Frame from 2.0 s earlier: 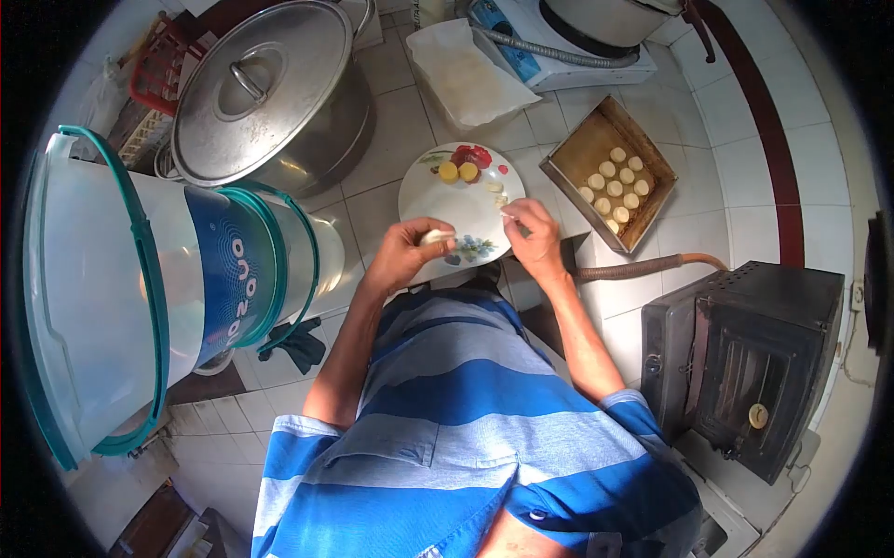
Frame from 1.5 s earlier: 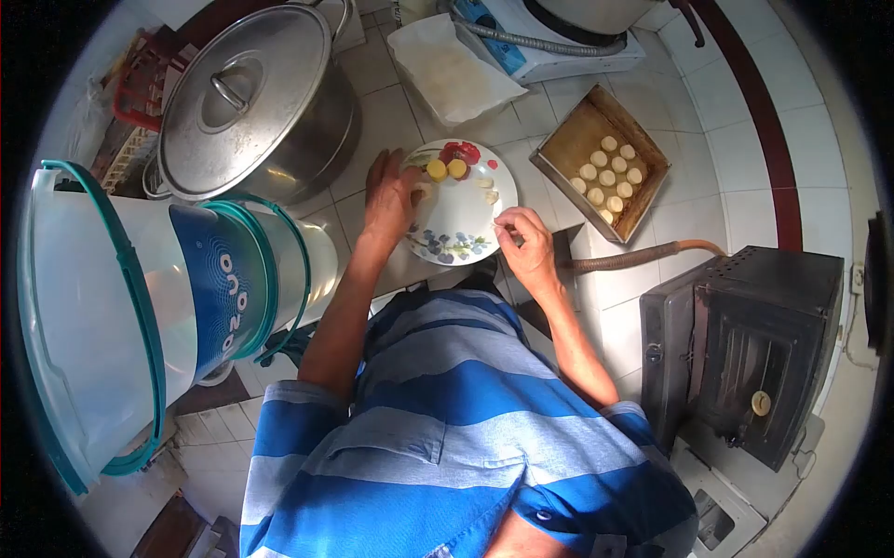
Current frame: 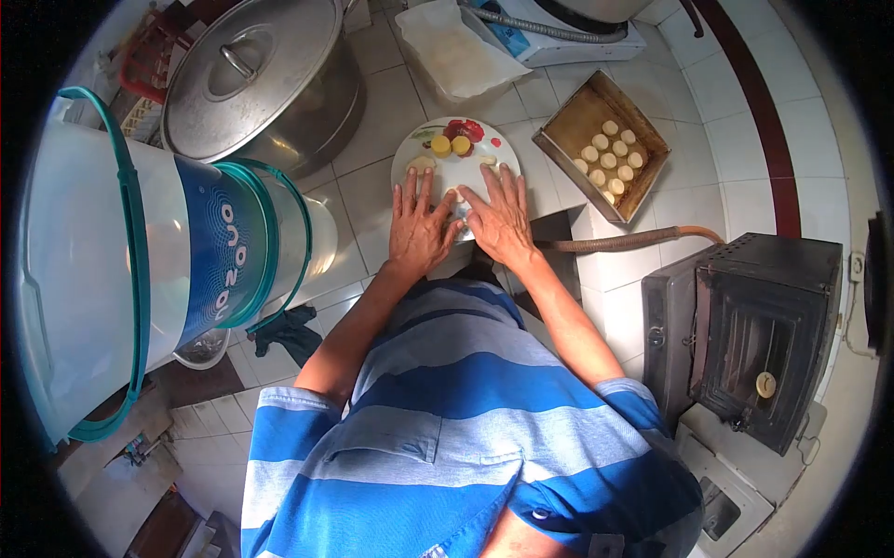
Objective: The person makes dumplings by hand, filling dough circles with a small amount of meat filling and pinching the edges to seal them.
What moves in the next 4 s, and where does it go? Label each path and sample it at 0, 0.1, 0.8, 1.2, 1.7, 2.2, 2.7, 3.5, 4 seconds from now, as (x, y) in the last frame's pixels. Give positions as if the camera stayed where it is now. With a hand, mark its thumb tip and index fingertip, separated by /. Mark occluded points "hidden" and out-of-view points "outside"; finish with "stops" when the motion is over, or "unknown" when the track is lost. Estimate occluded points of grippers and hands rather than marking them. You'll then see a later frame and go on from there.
left hand: (459, 223)/(453, 190) (461, 221)/(456, 188) (453, 222)/(448, 187) (449, 220)/(445, 185) (458, 226)/(458, 192) (460, 224)/(457, 192) (460, 218)/(456, 185) (452, 206)/(451, 171) (460, 218)/(461, 184)

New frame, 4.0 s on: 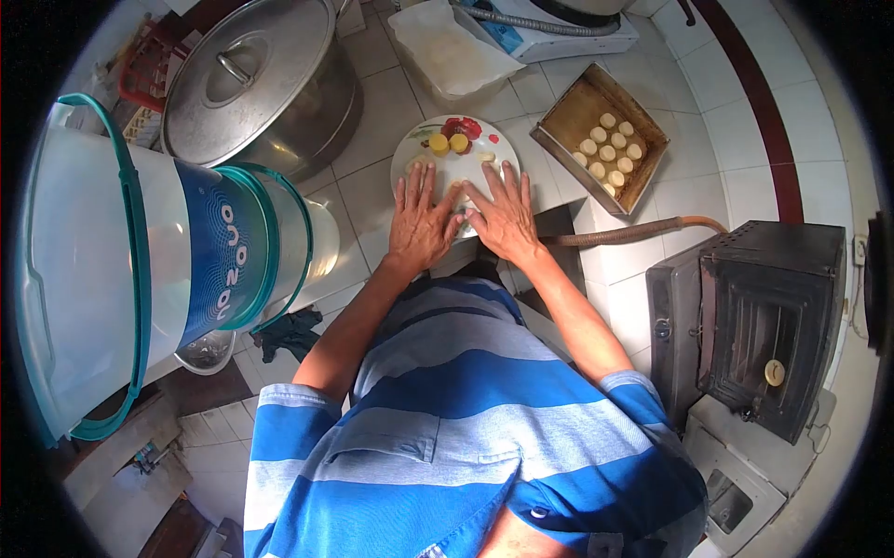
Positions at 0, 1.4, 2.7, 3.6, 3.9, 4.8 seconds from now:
yellow filling ball: (460, 142) (460, 142) (460, 142) (464, 189) stops
left hand: (461, 215)/(460, 182) (471, 225)/(466, 192) (455, 211)/(442, 178) (443, 208)/(435, 177) (444, 205)/(438, 180) (448, 192)/(445, 183)
right hand: (471, 211)/(469, 185) (478, 212)/(474, 188) (473, 181)/(473, 155) (465, 200)/(462, 180) (465, 201)/(461, 181) (455, 179)/(454, 172)

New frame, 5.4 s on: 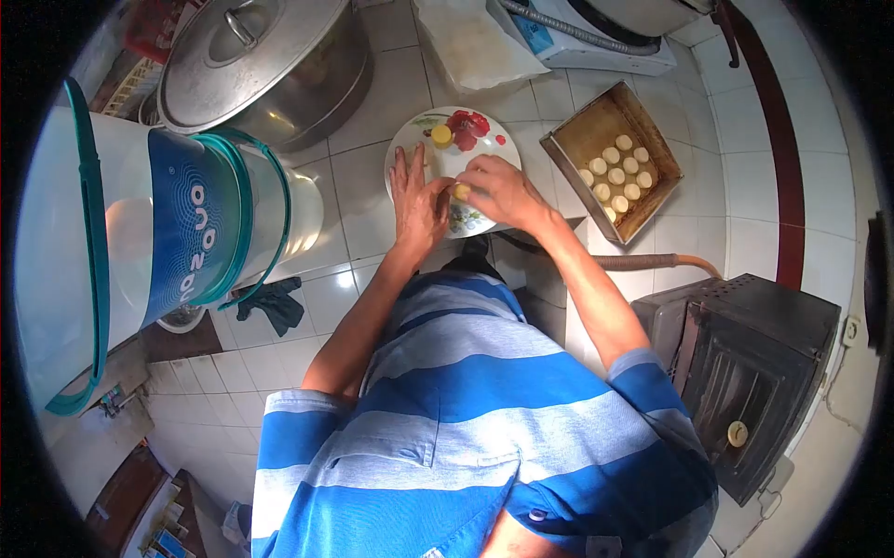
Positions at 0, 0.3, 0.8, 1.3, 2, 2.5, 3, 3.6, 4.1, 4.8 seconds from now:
left hand: (444, 194)/(449, 179) (441, 196)/(445, 180) (444, 199)/(446, 181) (461, 205)/(448, 168) (462, 200)/(451, 165) (461, 201)/(451, 167) (461, 200)/(450, 167) (442, 197)/(446, 185) (448, 210)/(454, 187) (459, 206)/(447, 164)
right hand: (467, 194)/(462, 183) (475, 199)/(461, 183) (475, 202)/(458, 185) (478, 204)/(470, 185) (481, 191)/(468, 174) (481, 210)/(467, 182) (487, 203)/(479, 178) (474, 198)/(473, 168) (469, 199)/(470, 168) (477, 204)/(465, 178)

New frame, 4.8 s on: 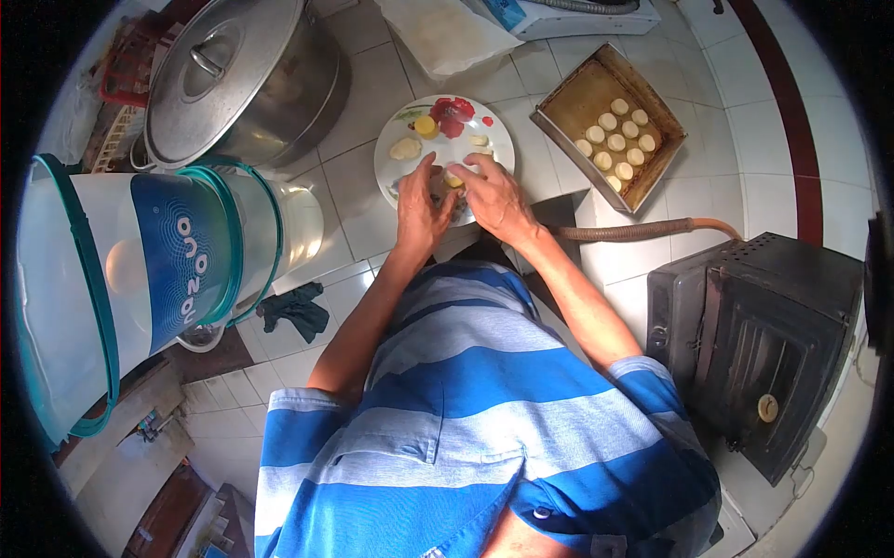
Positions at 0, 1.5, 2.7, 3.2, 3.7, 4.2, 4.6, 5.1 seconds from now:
small dough wrapper: (453, 179) (457, 179) (439, 200) (445, 203) (436, 184) (434, 186) (433, 181) (428, 178)
yellow filling ball: (454, 180) hidden (440, 194) (442, 212) (436, 185) hidden hidden hidden
left hand: (452, 194)/(434, 154) (457, 185)/(452, 168) (428, 178)/(446, 183) (435, 193)/(445, 190) (416, 176)/(435, 170) (423, 183)/(436, 175) (420, 178)/(429, 168) (421, 180)/(425, 167)
right hand: (470, 190)/(453, 166) (501, 192)/(496, 172) (465, 221)/(451, 212) (448, 216)/(447, 161) (448, 211)/(442, 188) (445, 196)/(447, 185) (439, 192)/(447, 168) (437, 184)/(440, 169)

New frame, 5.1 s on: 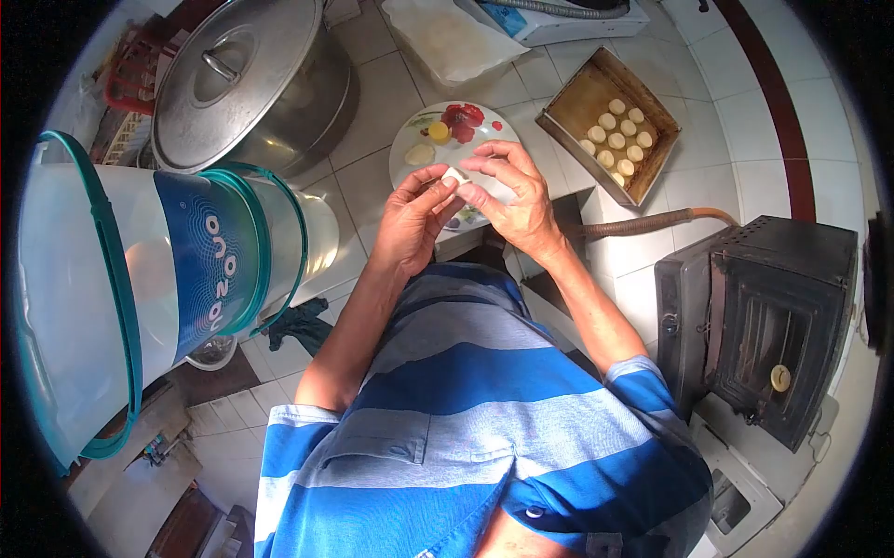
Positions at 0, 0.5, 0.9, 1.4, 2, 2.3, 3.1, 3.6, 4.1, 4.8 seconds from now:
small dough wrapper: (454, 179) (464, 183) (460, 184) (464, 184) (469, 182) (466, 185) (466, 187) (469, 187) (473, 190) (479, 197)
left hand: (447, 180)/(448, 169) (450, 181)/(456, 169) (443, 178)/(454, 170) (454, 180)/(464, 173) (449, 183)/(463, 168) (446, 184)/(459, 170) (446, 189)/(459, 174) (448, 188)/(461, 175) (453, 190)/(464, 175) (458, 196)/(472, 181)
right hand: (465, 184)/(468, 169) (482, 166)/(471, 152) (476, 194)/(476, 169) (471, 189)/(471, 173) (466, 197)/(469, 153) (471, 193)/(468, 153) (474, 211)/(470, 190) (477, 210)/(478, 181) (473, 191)/(476, 160) (489, 201)/(485, 160)

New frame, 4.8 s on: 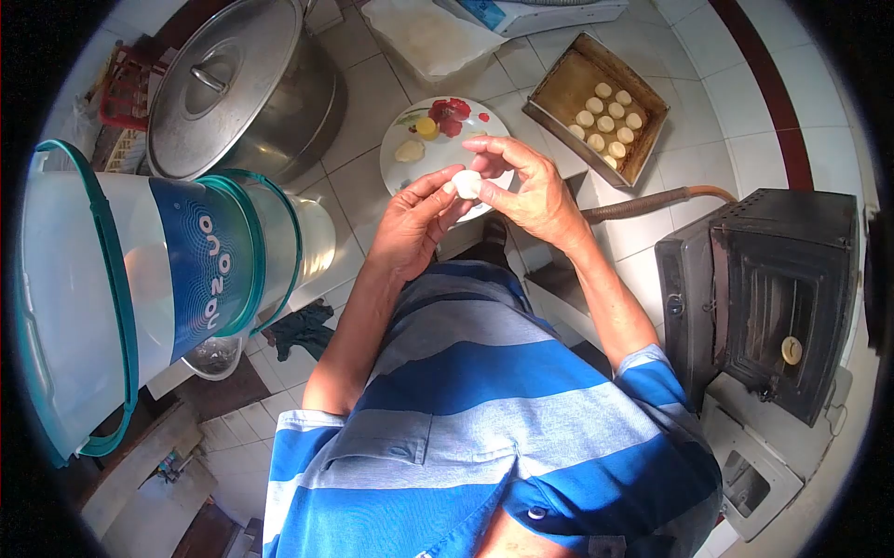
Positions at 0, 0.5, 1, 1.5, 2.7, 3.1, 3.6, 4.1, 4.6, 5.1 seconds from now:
small dough wrapper: (467, 184) (467, 184) (466, 185) (464, 187) (457, 178) (451, 172) (448, 181) (445, 173) (451, 177) (447, 186)
left hand: (446, 185)/(460, 169) (446, 185)/(459, 171) (444, 185)/(456, 168) (450, 189)/(459, 172) (437, 176)/(455, 163) (442, 176)/(449, 157) (435, 170)/(438, 149) (424, 171)/(446, 160) (430, 178)/(441, 160) (423, 182)/(442, 171)
right hand: (476, 186)/(468, 146) (476, 181)/(473, 140) (474, 187)/(471, 144) (480, 180)/(473, 143) (458, 180)/(462, 160) (456, 195)/(459, 158) (453, 201)/(452, 158) (448, 193)/(455, 140) (454, 186)/(456, 141) (452, 204)/(460, 167)

